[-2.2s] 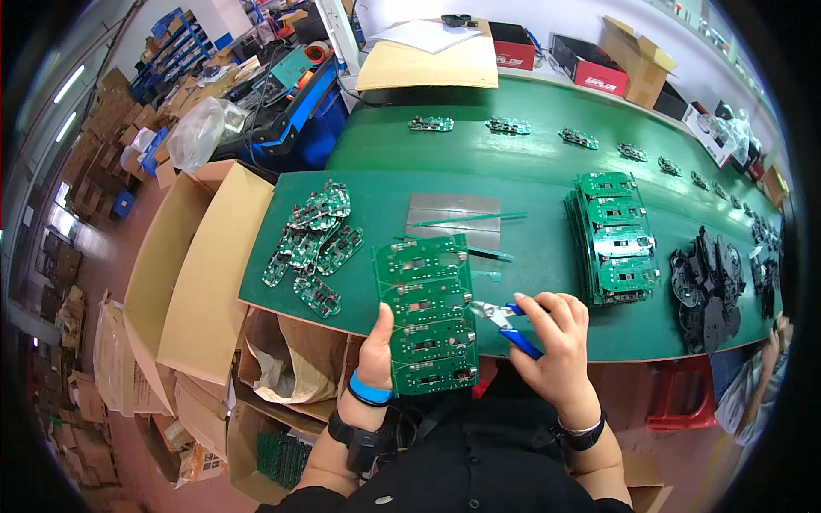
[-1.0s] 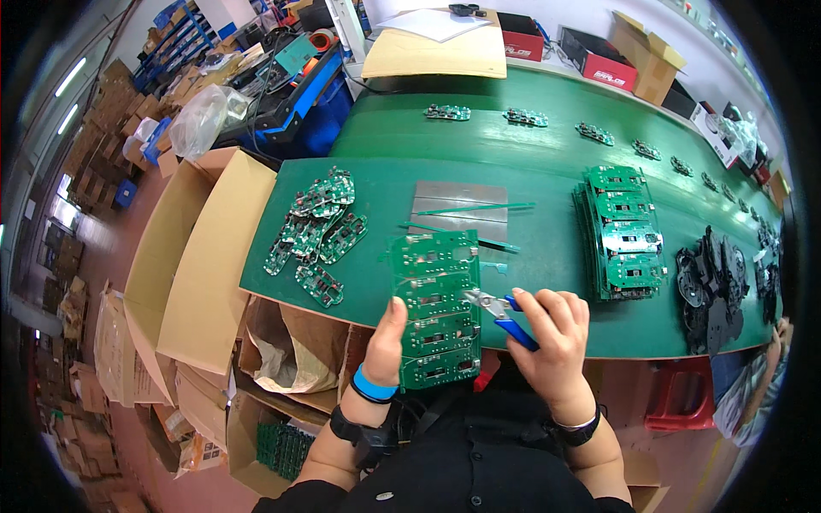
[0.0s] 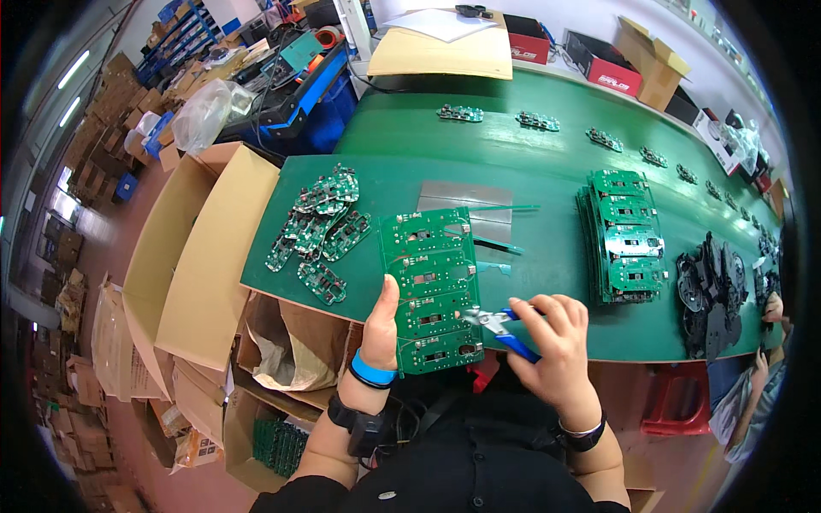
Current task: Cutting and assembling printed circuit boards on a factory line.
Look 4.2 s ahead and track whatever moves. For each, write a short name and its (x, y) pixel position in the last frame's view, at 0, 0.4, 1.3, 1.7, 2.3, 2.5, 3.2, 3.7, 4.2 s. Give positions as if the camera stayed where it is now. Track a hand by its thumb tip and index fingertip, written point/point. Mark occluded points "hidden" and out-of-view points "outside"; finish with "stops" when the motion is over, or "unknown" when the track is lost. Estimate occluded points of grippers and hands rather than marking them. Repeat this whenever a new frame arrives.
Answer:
blue-handled cutting pliers: (500, 327) (480, 331) (512, 311) (502, 305) (474, 346) (472, 346) (472, 347) (507, 308) (503, 307)
green circuit board panel: (432, 291) (436, 290) (423, 302) (425, 310) (427, 274) (426, 274) (425, 275) (416, 307) (408, 314)
left hand: (384, 275)/(435, 267) (396, 275)/(428, 257) (376, 280)/(428, 266) (379, 282)/(434, 265) (384, 255)/(427, 239) (385, 256)/(423, 240) (379, 254)/(425, 241) (368, 277)/(422, 260) (365, 288)/(422, 270)
right hand: (517, 348)/(518, 303) (497, 351)/(496, 306) (519, 333)/(526, 293) (511, 329)/(516, 287) (500, 365)/(494, 320) (500, 365)/(493, 321) (501, 359)/(493, 324) (521, 330)/(525, 290) (515, 324)/(523, 284)

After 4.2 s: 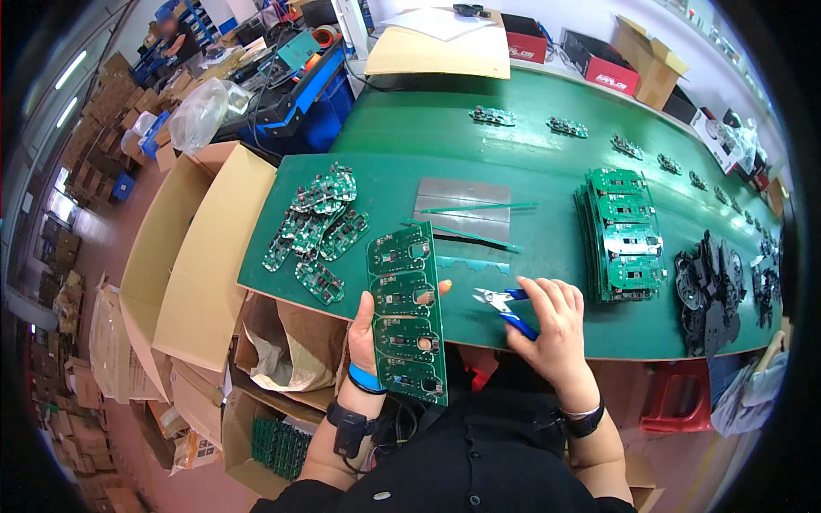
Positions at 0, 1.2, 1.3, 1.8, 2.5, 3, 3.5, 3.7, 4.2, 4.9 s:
blue-handled cutting pliers: (504, 307) (532, 283) stops
green circuit board panel: (408, 314) (388, 186) (417, 173) (471, 179) (473, 172) (466, 180) (453, 179) (453, 193) (450, 177) (437, 172)
thin green scrap strips: (478, 208) (454, 231) (451, 236) hidden hidden hidden hidden hidden hidden hidden
notched green edge strip: hidden hidden hidden hidden hidden (474, 230) (456, 259) (444, 263) stops
left hand: (365, 288)/(422, 269) (399, 184)/(407, 163) (424, 173)/(433, 149) (474, 174)/(490, 156) (490, 167)/(489, 146) (492, 170)/(486, 170) (479, 167)/(472, 169) (481, 179)/(480, 179) (447, 192)/(458, 179) (449, 150)/(444, 154)
right hand: (515, 323)/(523, 283) (491, 248)/(484, 241) (493, 259)/(486, 254) (593, 357)/(600, 371) (590, 405)/(593, 403) (527, 227)/(529, 230) (521, 265)/(522, 247) (512, 246)/(504, 208) (485, 187)/(486, 179) (487, 166)/(493, 160)

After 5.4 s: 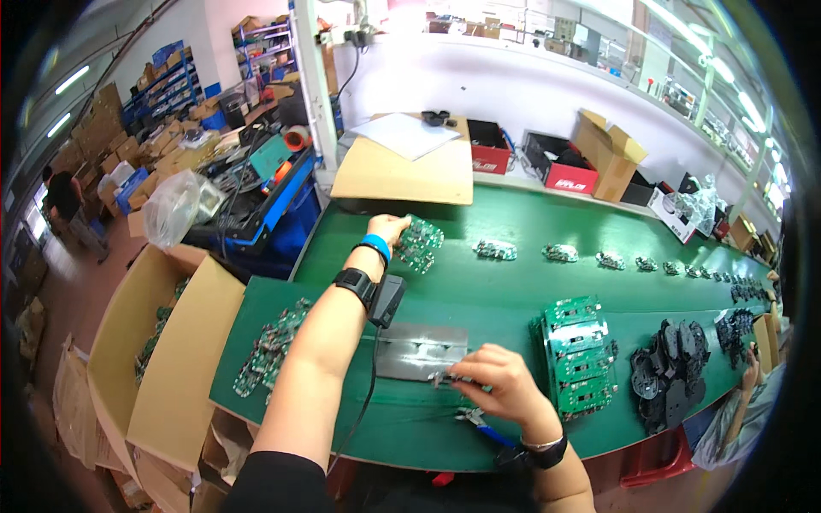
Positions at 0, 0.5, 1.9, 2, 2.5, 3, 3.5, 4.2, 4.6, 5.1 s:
blue-handled cutting pliers: (485, 425) (485, 425) (485, 425) (485, 425) (485, 425) (485, 425) (485, 425) (485, 415) (474, 427) (463, 423)
green circuit board panel: (417, 244) (403, 241) (401, 264) stops
green circuit board panel: (580, 357) (580, 357) (580, 357) (580, 357) (580, 357) (580, 357) (577, 346) (381, 428) (411, 436) (423, 446)
green two-board circuit piece: (462, 380) (457, 394) (458, 376) (458, 378) (314, 359) (314, 351) (313, 371) stops
left hand: (410, 218)/(406, 223) (379, 206)/(375, 215) (467, 401)/(472, 353) (470, 408)/(473, 352) (308, 367)/(301, 332) (317, 371)/(306, 334) (396, 389)/(397, 379) (342, 410)/(384, 391) (383, 419)/(425, 411) (395, 432)/(421, 407)
right hand: (457, 385)/(453, 371) (453, 399)/(450, 385) (460, 370)/(465, 342) (458, 365)/(466, 332) (456, 370)/(452, 365) (558, 371)/(591, 325) (560, 386)/(606, 324) (490, 429)/(504, 397) (481, 446)/(485, 412) (470, 440)/(478, 402)

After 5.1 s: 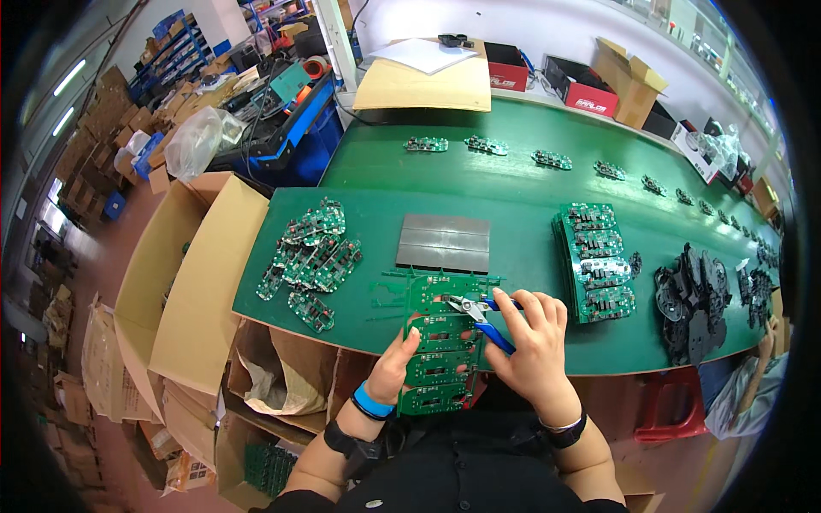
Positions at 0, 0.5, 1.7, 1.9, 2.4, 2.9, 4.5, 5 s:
blue-handled cutting pliers: (485, 318) (486, 321) (484, 330) (482, 331) (468, 341) hidden (476, 328) (463, 352)
green circuit board panel: (444, 344) (446, 343) (413, 350) (411, 348) (426, 335) (427, 335) (404, 345) (414, 318)
left hand: (415, 325)/(442, 302) (420, 329)/(445, 306) (370, 317)/(425, 308) (367, 318)/(424, 306) (390, 317)/(423, 298) (397, 321)/(425, 299) (359, 317)/(413, 301) (375, 298)/(417, 287)
right hand: (493, 340)/(500, 294) (499, 342)/(504, 297) (493, 350)/(497, 313) (492, 351)/(495, 313) (482, 360)/(483, 315) unknown

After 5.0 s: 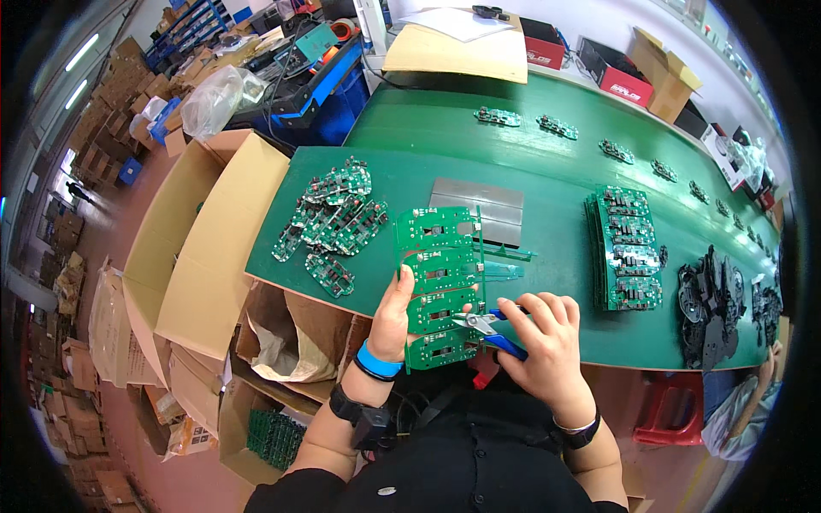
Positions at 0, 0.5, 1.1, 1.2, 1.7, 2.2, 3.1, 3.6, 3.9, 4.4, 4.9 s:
blue-handled cutting pliers: (490, 328) (482, 327) (484, 327) (484, 327) (505, 302) (494, 343) (483, 337) (517, 319) (506, 304) (525, 309) (534, 296)
green circuit board panel: (443, 287) (442, 285) (442, 284) (439, 284) (428, 309) (433, 265) (433, 262) (421, 273) (428, 311) (425, 312) (467, 332)
left hand: (402, 263)/(446, 255) (403, 264)/(445, 251) (401, 262)/(446, 249) (396, 262)/(444, 251) (384, 276)/(442, 264) (383, 239)/(446, 234) (383, 236)/(438, 227) (372, 246)/(431, 236) (385, 280)/(439, 269) (381, 280)/(438, 269) (426, 293)/(479, 294)
right hand: (507, 348)/(507, 304) (501, 348)/(501, 301) (500, 347)/(500, 303) (500, 347)/(500, 305) (513, 323)/(521, 285) (511, 357)/(510, 316) (499, 358)/(498, 314) (519, 338)/(528, 301) (514, 325)/(521, 288) (528, 323)/(539, 288) (524, 332)/(526, 329)

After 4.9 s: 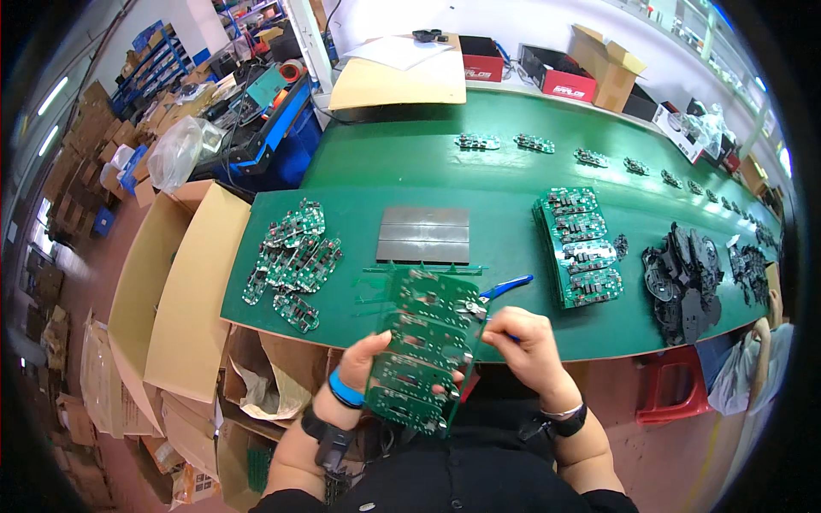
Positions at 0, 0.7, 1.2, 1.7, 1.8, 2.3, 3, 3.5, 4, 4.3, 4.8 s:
green circuit board panel: (425, 350) (430, 208) (439, 205) (424, 200) (422, 207) (418, 233) (424, 216) (425, 212) (423, 212) (410, 210) (405, 156)
green two-board circuit piece: hidden hidden hidden hidden hidden hidden hidden hidden hidden (458, 208) (459, 226)
left hand: (379, 319)/(433, 313) (424, 204)/(435, 186) (446, 201)/(448, 178) (437, 197)/(430, 187) (438, 200)/(427, 195) (433, 212)/(431, 212) (413, 229)/(412, 213) (414, 213)/(414, 206) (414, 207)/(412, 200) (420, 195)/(418, 178) (406, 137)/(396, 135)
right hand: (482, 342)/(483, 339) (598, 403)/(603, 411) (568, 399)/(573, 402) (487, 242)/(490, 228) (481, 240)/(484, 233) (459, 263)/(443, 243) (447, 216)/(448, 206) (453, 203)/(456, 193) (453, 202)/(454, 191) (448, 184)/(454, 180) (456, 231)/(453, 214)

